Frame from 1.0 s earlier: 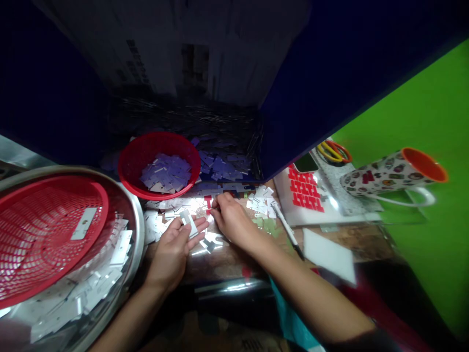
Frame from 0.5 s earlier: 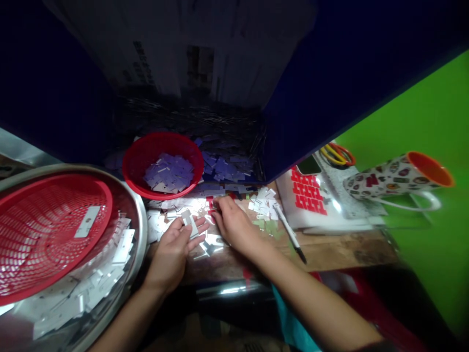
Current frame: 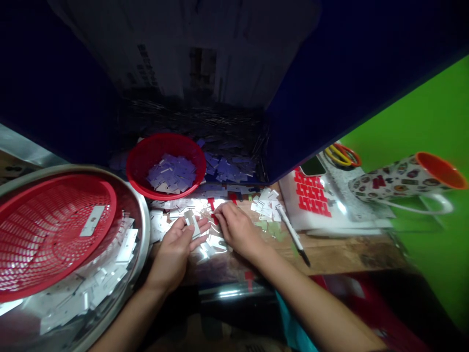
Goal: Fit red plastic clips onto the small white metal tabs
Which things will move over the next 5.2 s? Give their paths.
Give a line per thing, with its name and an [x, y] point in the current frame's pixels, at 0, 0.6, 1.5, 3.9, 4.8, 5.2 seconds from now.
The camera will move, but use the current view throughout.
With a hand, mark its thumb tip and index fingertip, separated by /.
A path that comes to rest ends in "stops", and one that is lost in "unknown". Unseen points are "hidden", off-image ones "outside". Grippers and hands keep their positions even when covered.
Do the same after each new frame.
white metal tab: [193, 224] [207, 236] [211, 248] [52, 242] stops
white metal tab: hidden hidden hidden [218, 238] [200, 220] [197, 220]
red plastic clip: [214, 217] [214, 239] [211, 244] hidden hidden hidden
left hand: [196, 220]/[198, 218] [214, 245]/[217, 234] [218, 254]/[226, 244] [174, 319]/[185, 275] [201, 214]/[201, 219] [199, 212]/[199, 218]
right hand: [219, 215]/[215, 217] [218, 231]/[223, 229] [218, 240]/[217, 241] [228, 244]/[229, 242] [216, 197]/[214, 198] [216, 198]/[215, 198]

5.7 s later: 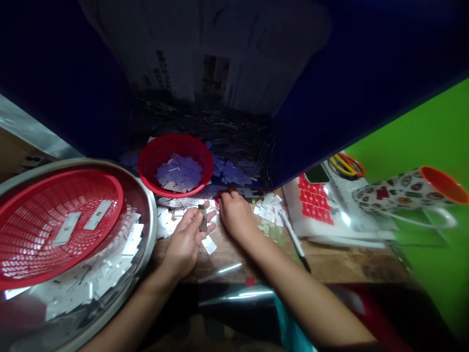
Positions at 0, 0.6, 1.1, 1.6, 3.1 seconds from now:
white metal tab: [202, 218] [204, 220] [205, 217] [203, 215] [223, 233]
red plastic clip: hidden hidden hidden [221, 202] [223, 226]
left hand: [204, 210]/[203, 217] [205, 211]/[206, 217] [207, 207]/[207, 212] [206, 205]/[205, 213] [231, 233]/[231, 225]
right hand: [222, 201]/[220, 198] [219, 201]/[220, 200] [219, 200]/[218, 203] [228, 197]/[224, 199] [230, 228]/[232, 228]

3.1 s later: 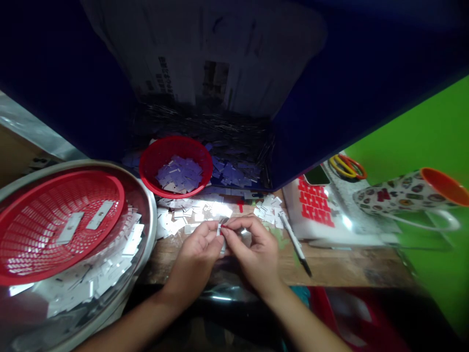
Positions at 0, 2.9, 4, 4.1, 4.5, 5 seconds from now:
white metal tab: [221, 233] [92, 200] stops
white metal tab: hidden [200, 228] [224, 217] stops
right hand: [228, 229]/[230, 229] [209, 229]/[208, 228] [246, 202]/[245, 201] stops

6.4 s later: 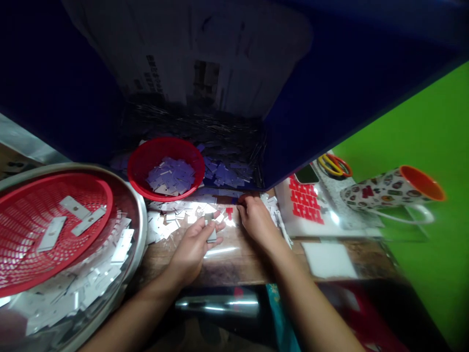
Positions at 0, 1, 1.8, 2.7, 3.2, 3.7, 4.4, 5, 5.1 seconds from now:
white metal tab: [210, 228] [210, 228] [210, 227] [211, 228] [211, 226] [219, 239] [219, 244] stops
red plastic clip: [229, 211] [229, 211] [229, 210] [229, 217] [242, 225] [220, 235] [219, 242] stops
left hand: [217, 219]/[220, 218] [215, 219]/[220, 216] [216, 219]/[220, 214] [217, 220]/[222, 217] [217, 217]/[221, 214] [227, 247]/[234, 239] [224, 254]/[234, 249] [224, 254]/[229, 259] [224, 254]/[229, 260]
right hand: [240, 206]/[238, 202] [235, 208]/[233, 210] [234, 211]/[232, 205] [234, 216]/[229, 217] [245, 211]/[243, 216] [226, 231]/[228, 227] [225, 238]/[225, 238] stops

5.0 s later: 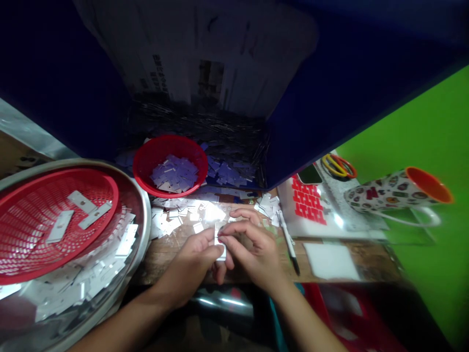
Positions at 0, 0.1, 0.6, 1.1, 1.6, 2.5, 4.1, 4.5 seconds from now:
white metal tab: [220, 241] [220, 240] [219, 241] [222, 244] [221, 244] [219, 241] [67, 225] [67, 225]
red plastic clip: [235, 293] [235, 293] hidden hidden hidden hidden [236, 295] [243, 313]
clear plastic sheet: [222, 286] [222, 286] [222, 286] [222, 286] [222, 286] [222, 286] [217, 265] [229, 269]
left hand: [226, 250]/[231, 255] [226, 251]/[231, 256] [224, 241]/[230, 242] [224, 248]/[229, 258] [224, 245]/[231, 251] [222, 240]/[229, 248] unknown
right hand: [226, 234]/[224, 234] [227, 235]/[224, 234] [229, 239]/[221, 238] [230, 227]/[226, 228] [230, 227]/[225, 228] [228, 228]/[223, 225] [249, 269]/[263, 289] [267, 273]/[263, 284]

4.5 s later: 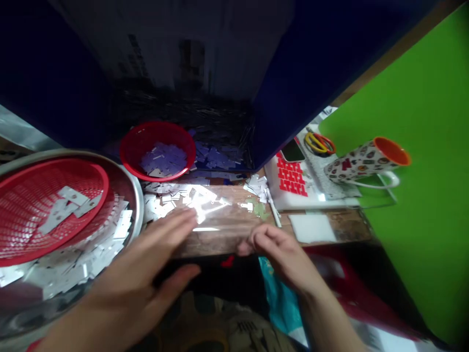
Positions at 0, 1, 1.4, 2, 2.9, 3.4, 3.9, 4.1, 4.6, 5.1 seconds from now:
red plastic clip: [228, 261] [257, 260] [271, 288] outside [274, 316] [277, 321] [279, 314] hidden hidden hidden
clear plastic sheet: [216, 233] [224, 238] [244, 261] [278, 295] [304, 331] outside outside [318, 351] [308, 311] hidden
right hand: [251, 235]/[249, 245] [248, 264]/[251, 250] [288, 310]/[285, 310] unknown

